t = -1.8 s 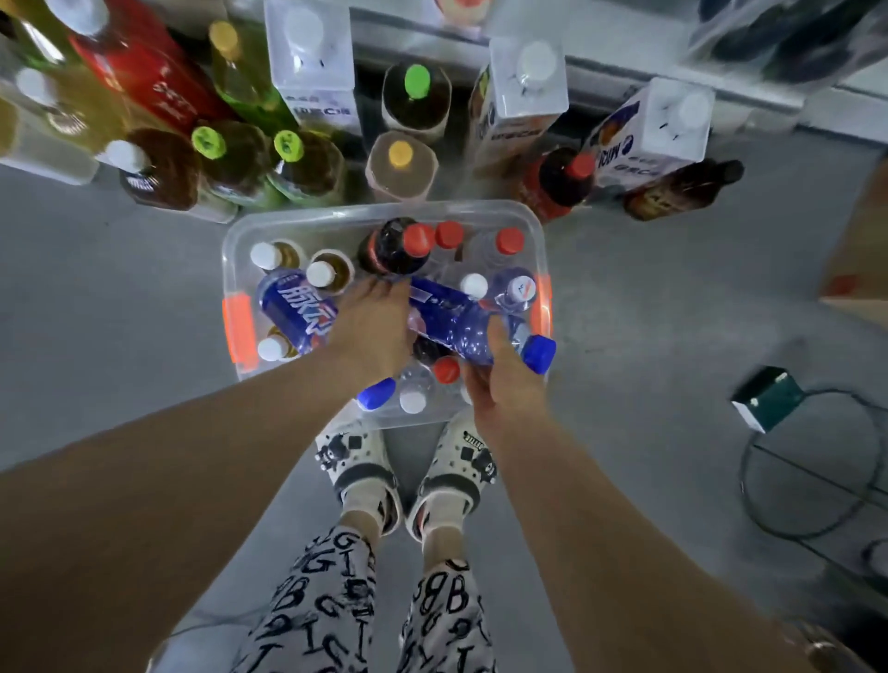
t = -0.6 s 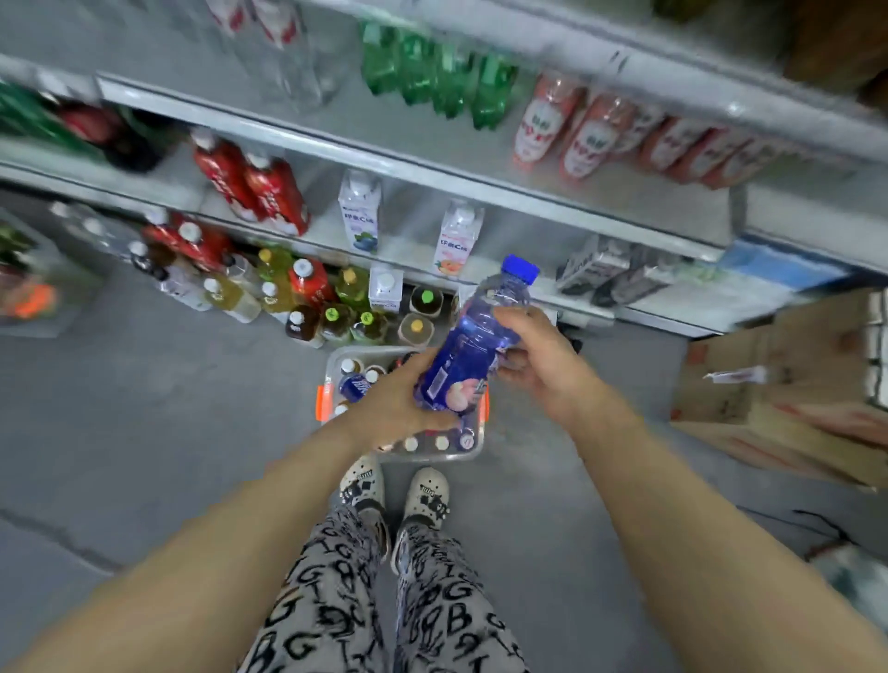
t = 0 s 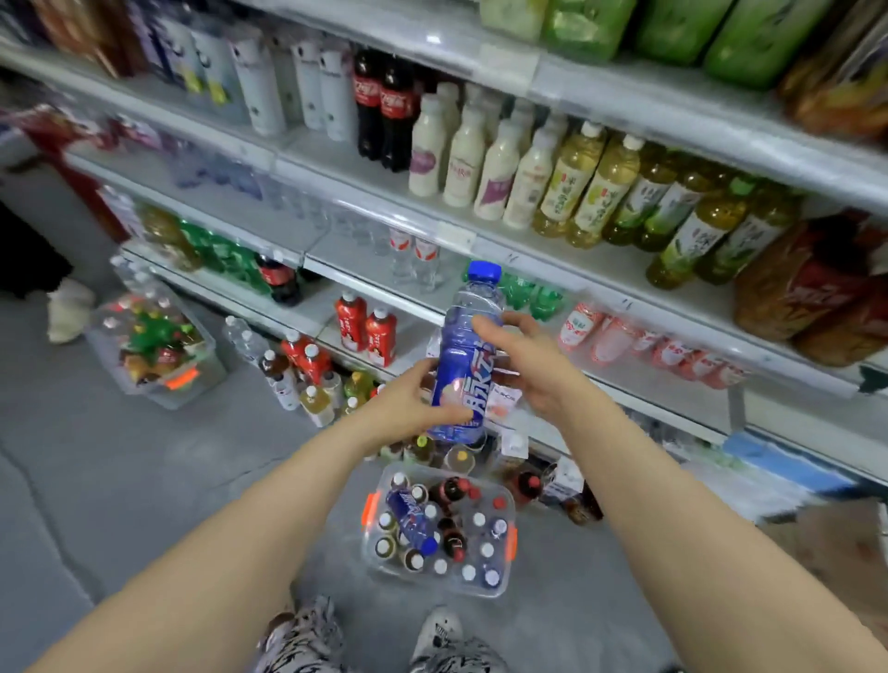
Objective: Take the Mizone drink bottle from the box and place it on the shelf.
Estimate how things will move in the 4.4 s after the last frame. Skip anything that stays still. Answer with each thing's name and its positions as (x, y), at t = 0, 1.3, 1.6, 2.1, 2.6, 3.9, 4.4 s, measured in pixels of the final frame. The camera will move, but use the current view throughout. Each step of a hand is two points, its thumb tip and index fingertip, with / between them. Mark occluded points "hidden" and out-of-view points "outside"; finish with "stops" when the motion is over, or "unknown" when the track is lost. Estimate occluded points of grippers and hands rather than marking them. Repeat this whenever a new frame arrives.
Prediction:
blue Mizone drink bottle: (468, 355) (106, 21) (84, 17) outside outside outside outside
left hand: (473, 414)/(455, 365) (171, 115)/(178, 95) (142, 103)/(161, 94) (52, 83)/(77, 75) (53, 68)/(65, 57) (103, 72)/(113, 48) (107, 70)/(119, 55)
right hand: (471, 323)/(486, 321) (165, 74)/(206, 60) (140, 68)/(181, 63) (63, 60)/(87, 58) (63, 47)/(95, 52) (114, 50)/(146, 30) (119, 55)/(141, 42)

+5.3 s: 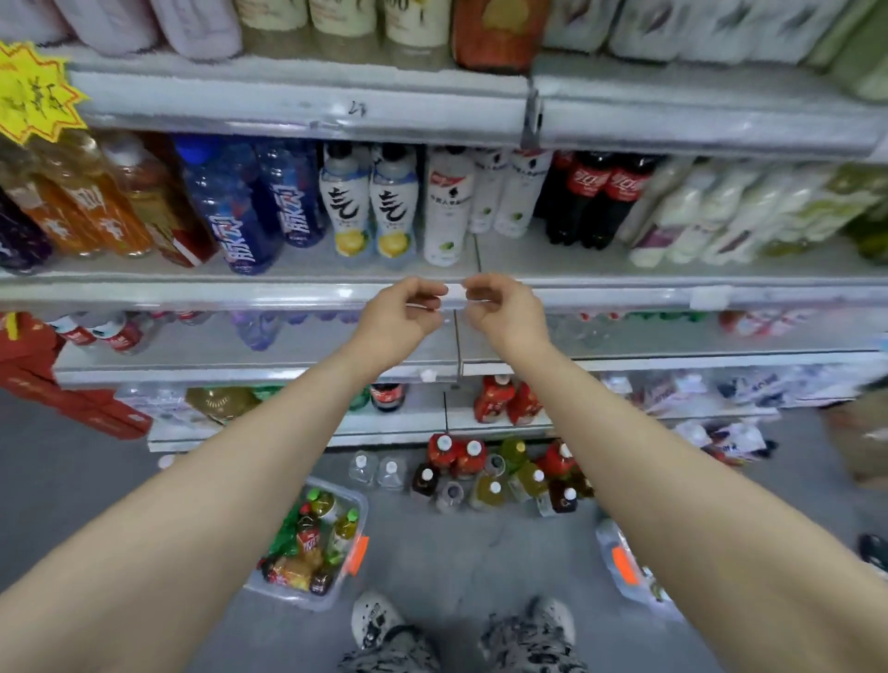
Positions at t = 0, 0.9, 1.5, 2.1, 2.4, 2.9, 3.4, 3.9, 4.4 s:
blue Mizone drink bottle: hidden (701, 550) (701, 550) (688, 549) (680, 556) (682, 558) (701, 546) (773, 547) (836, 531)
left hand: (435, 318)/(445, 296) (819, 442)/(828, 430) (739, 497)/(739, 484) (664, 538)/(666, 522) (658, 544)/(661, 532) (651, 551)/(657, 529) (684, 567)/(674, 531) (767, 576)/(742, 549) (847, 581)/(807, 531)
right hand: (474, 313)/(461, 291) (857, 471)/(856, 449) (791, 533)/(786, 523) (692, 559)/(699, 576) (683, 552)/(681, 566) (684, 551)/(693, 567) (710, 545)/(712, 549) (787, 537)/(772, 535) (848, 525)/(825, 513)

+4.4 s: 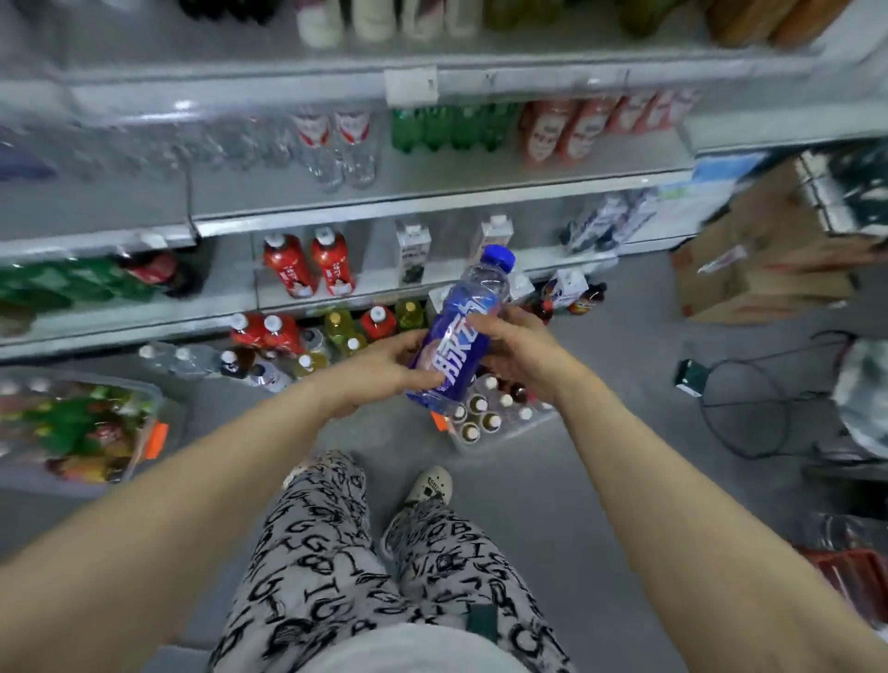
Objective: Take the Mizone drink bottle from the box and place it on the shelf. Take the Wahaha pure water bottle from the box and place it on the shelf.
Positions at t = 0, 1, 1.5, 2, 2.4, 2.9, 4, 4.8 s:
blue Mizone drink bottle: (462, 333) outside outside outside outside outside outside outside
left hand: (444, 380)/(442, 338) outside outside outside outside outside outside outside
right hand: (469, 324)/(469, 318) outside outside outside outside outside outside outside

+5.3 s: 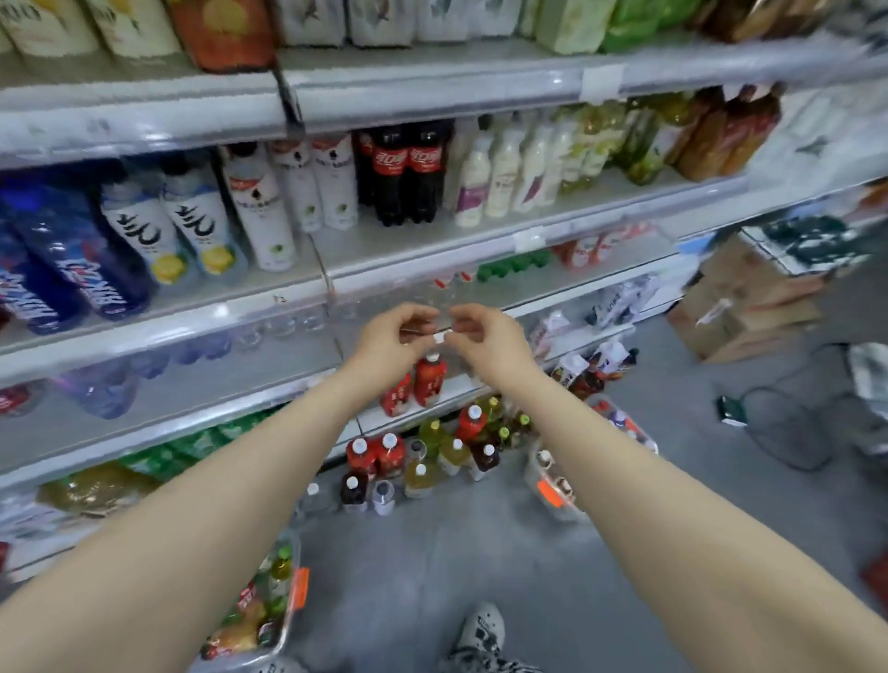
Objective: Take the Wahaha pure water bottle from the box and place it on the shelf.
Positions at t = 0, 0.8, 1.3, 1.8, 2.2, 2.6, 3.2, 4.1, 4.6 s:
clear Wahaha water bottle: hidden hidden hidden (603, 424) (584, 448) (584, 445) (583, 451) (586, 437) (543, 376)
left hand: (431, 342)/(439, 317) (653, 353)/(660, 342) (633, 374)/(639, 365) (592, 432)/(592, 424) (576, 445)/(580, 436) (576, 450)/(578, 443) (567, 455)/(570, 445) (575, 446)/(578, 430) (545, 409)/(539, 390)
right hand: (447, 336)/(450, 316) (680, 373)/(679, 366) (669, 400)/(665, 393) (619, 446)/(618, 438) (587, 463)/(581, 445) (595, 455)/(589, 449) (586, 459)/(586, 447) (584, 419)/(594, 417) (550, 351)/(545, 346)

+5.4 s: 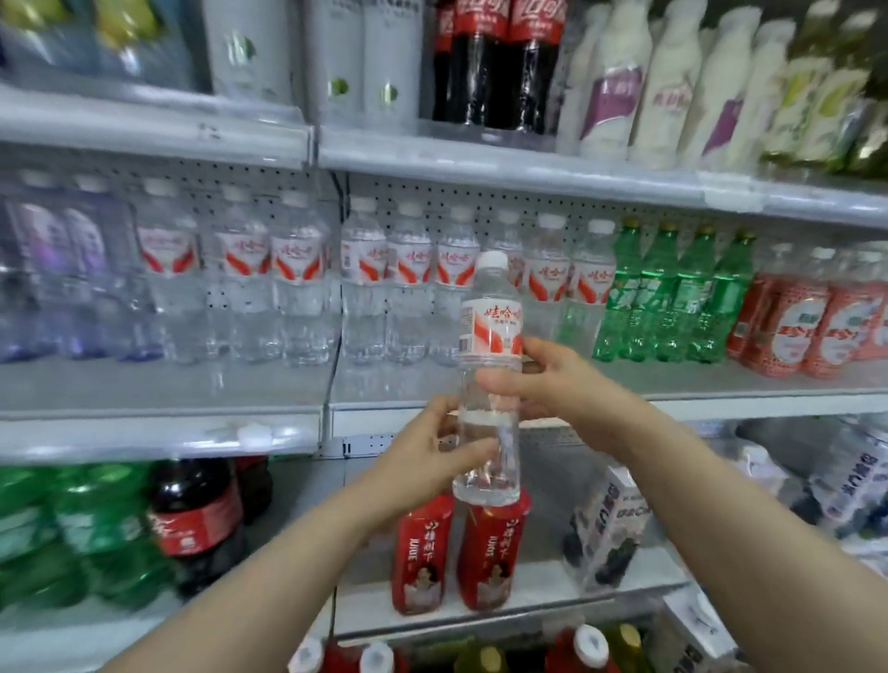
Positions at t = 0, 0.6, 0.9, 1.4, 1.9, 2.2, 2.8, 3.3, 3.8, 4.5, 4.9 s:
clear Wahaha water bottle: (488, 380) (284, 311) (327, 295) (450, 298) (475, 290) (479, 291) stops
left hand: (499, 447)/(481, 411) (302, 376)/(278, 347) (342, 367)/(319, 339) (463, 366)/(431, 329) (477, 347)/(447, 317) (479, 346)/(453, 319) (476, 370)/(452, 332) (582, 445)/(579, 420) outside/(848, 653) outside outside
right hand: (477, 379)/(477, 355) (265, 318)/(285, 289) (298, 305)/(329, 280) (432, 316)/(454, 283) (462, 315)/(501, 280) (474, 332)/(505, 294) (496, 351)/(506, 323) (622, 437)/(621, 411) outside outside outside

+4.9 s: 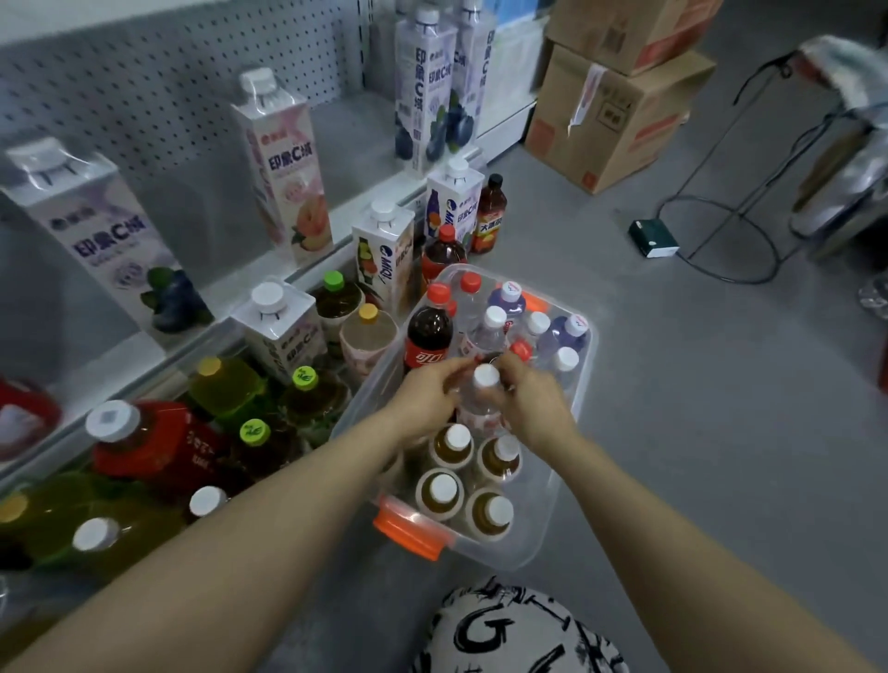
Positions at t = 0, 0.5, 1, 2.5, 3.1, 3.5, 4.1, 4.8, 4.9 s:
clear Wahaha water bottle: (480, 400) (415, 321) (166, 354) hidden hidden hidden hidden hidden hidden
left hand: (462, 395)/(475, 358) (434, 372)/(416, 306) (212, 407)/(181, 326) unknown
right hand: (481, 383)/(492, 377) (416, 202)/(441, 217) (125, 237)/(165, 279) unknown

